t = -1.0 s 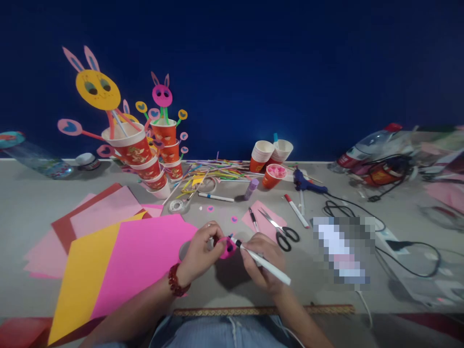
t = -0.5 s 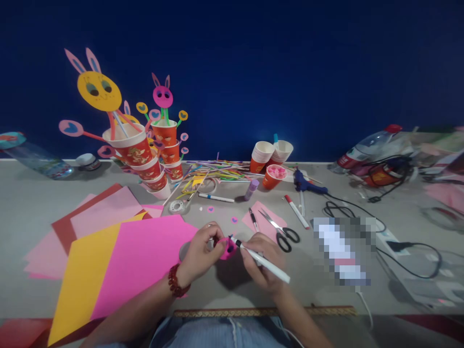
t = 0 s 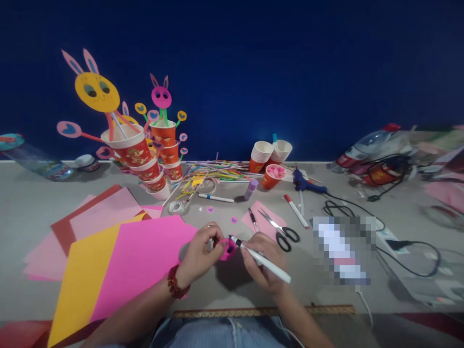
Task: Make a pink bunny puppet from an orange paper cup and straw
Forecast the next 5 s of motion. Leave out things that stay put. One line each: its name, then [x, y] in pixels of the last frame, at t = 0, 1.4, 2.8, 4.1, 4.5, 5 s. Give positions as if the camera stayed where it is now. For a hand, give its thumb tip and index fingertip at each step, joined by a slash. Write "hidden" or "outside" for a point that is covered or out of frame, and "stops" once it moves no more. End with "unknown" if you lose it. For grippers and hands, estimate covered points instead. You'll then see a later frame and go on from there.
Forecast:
small pink paper bunny head: [227, 248] [226, 250] [226, 256] [223, 269] stops
white marker with black tip: [262, 261] [272, 255] [281, 235] [245, 236] stops
left hand: [225, 239]/[221, 248] [225, 240]/[219, 247] [228, 243]/[220, 248] [229, 258]/[227, 258] stops
right hand: [245, 250]/[242, 249] [254, 245]/[252, 243] [266, 236]/[265, 236] [237, 242]/[241, 249] stops

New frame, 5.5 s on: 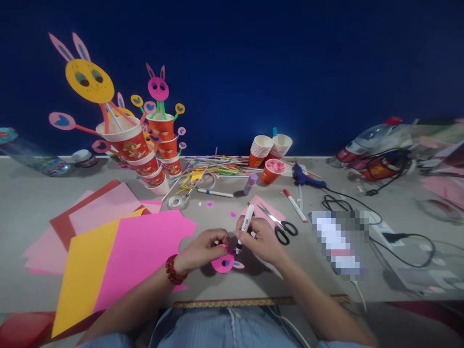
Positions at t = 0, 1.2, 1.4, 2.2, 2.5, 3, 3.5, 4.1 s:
white marker with black tip: [245, 227] [247, 228] [243, 230] [250, 227] [256, 227] stops
right hand: [237, 232]/[241, 239] [239, 233]/[243, 240] [236, 234]/[240, 241] [243, 230]/[247, 237] [247, 228]/[251, 237] stops

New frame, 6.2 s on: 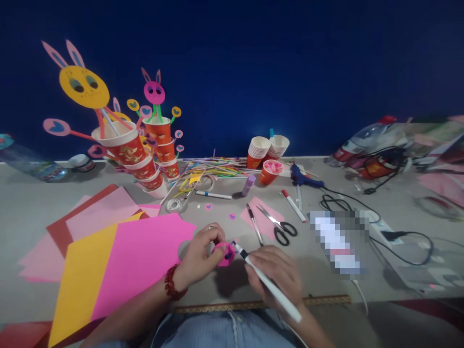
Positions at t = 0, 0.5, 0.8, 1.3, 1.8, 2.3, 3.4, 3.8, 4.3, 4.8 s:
white marker with black tip: [265, 281] [259, 275] [266, 273] [267, 272] [270, 272] [271, 272] [258, 274] [255, 271] [255, 272] [259, 272]
right hand: [251, 263]/[247, 263] [245, 258]/[241, 258] [250, 256]/[247, 255] [252, 256]/[248, 254] [254, 255]/[250, 253] [256, 255]/[251, 253] [247, 262]/[238, 260] [246, 261]/[235, 258] [248, 261]/[237, 258] [249, 261]/[239, 258]

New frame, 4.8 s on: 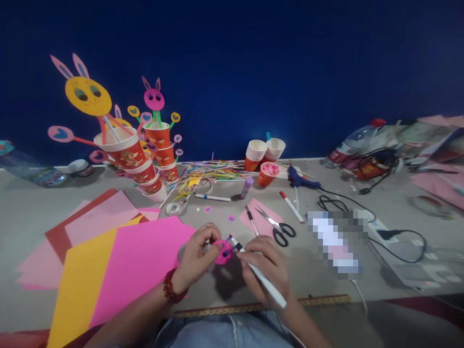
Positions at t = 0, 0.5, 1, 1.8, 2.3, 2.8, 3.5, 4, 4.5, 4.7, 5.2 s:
small pink paper bunny head: [223, 252] [223, 253] [222, 253] [227, 257] [227, 264] [227, 271] [214, 235] [214, 226] [211, 221] [212, 222] [219, 222]
white marker with black tip: [257, 272] [259, 272] [257, 275] [280, 248] [258, 248] [251, 258] [245, 235] [235, 226] [228, 211] [223, 213] [257, 248]
left hand: [223, 240]/[217, 249] [224, 240]/[217, 249] [223, 240]/[216, 249] [226, 250]/[225, 257] [230, 271]/[235, 275] [229, 274]/[239, 277] [211, 225]/[207, 233] [209, 219]/[208, 225] [207, 217]/[207, 221] [207, 217]/[208, 221] [212, 219]/[214, 217]
right hand: [248, 261]/[238, 258] [249, 260]/[239, 257] [249, 261]/[238, 259] [268, 240]/[263, 238] [243, 244]/[245, 251] [231, 252]/[226, 257] [238, 229]/[239, 242] [234, 225]/[238, 238] [235, 213]/[237, 215] [230, 208]/[232, 215] [227, 219]/[231, 228]

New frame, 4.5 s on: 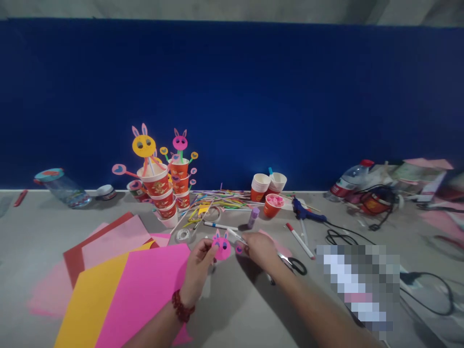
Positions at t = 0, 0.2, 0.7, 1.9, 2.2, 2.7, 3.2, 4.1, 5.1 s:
small pink paper bunny head: [221, 248] [222, 249] [228, 250] [222, 264] [244, 242] [229, 277] stops
large thin roll of white tape: [212, 215] [212, 215] [212, 215] [212, 215] [212, 215] [212, 215] [214, 215] [231, 233] [233, 242]
left hand: [218, 243]/[217, 248] [218, 243]/[218, 248] [223, 246]/[223, 245] [227, 259]/[229, 266] [220, 244]/[214, 256] [185, 229]/[184, 233] [212, 220]/[213, 222] [232, 247]/[236, 228] [237, 262]/[249, 250]
right hand: [243, 243]/[245, 245] [239, 236]/[241, 244] [236, 247]/[240, 257] [234, 259]/[235, 265] [250, 245]/[255, 252] [242, 271]/[242, 277] [239, 264]/[239, 270] [246, 258]/[246, 243] [246, 254]/[246, 254]

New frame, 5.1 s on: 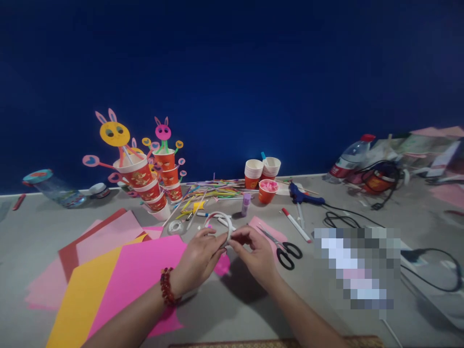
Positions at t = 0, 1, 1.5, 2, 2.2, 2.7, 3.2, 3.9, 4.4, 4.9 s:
large thin roll of white tape: [219, 229] [218, 235] [194, 206] [208, 204] stops
short strip of white tape: hidden hidden [244, 231] [242, 232] [240, 232] [220, 249] [217, 261] stops
left hand: [222, 249]/[234, 235] [215, 245]/[226, 244] [196, 213]/[203, 214] unknown
right hand: [232, 240]/[232, 240] [232, 245]/[233, 249] [249, 228]/[249, 232] [243, 225]/[245, 231] [240, 227]/[242, 233] [229, 244]/[228, 251] [228, 260]/[223, 261] [233, 269]/[224, 256] [239, 277]/[226, 267] [230, 274]/[226, 267]

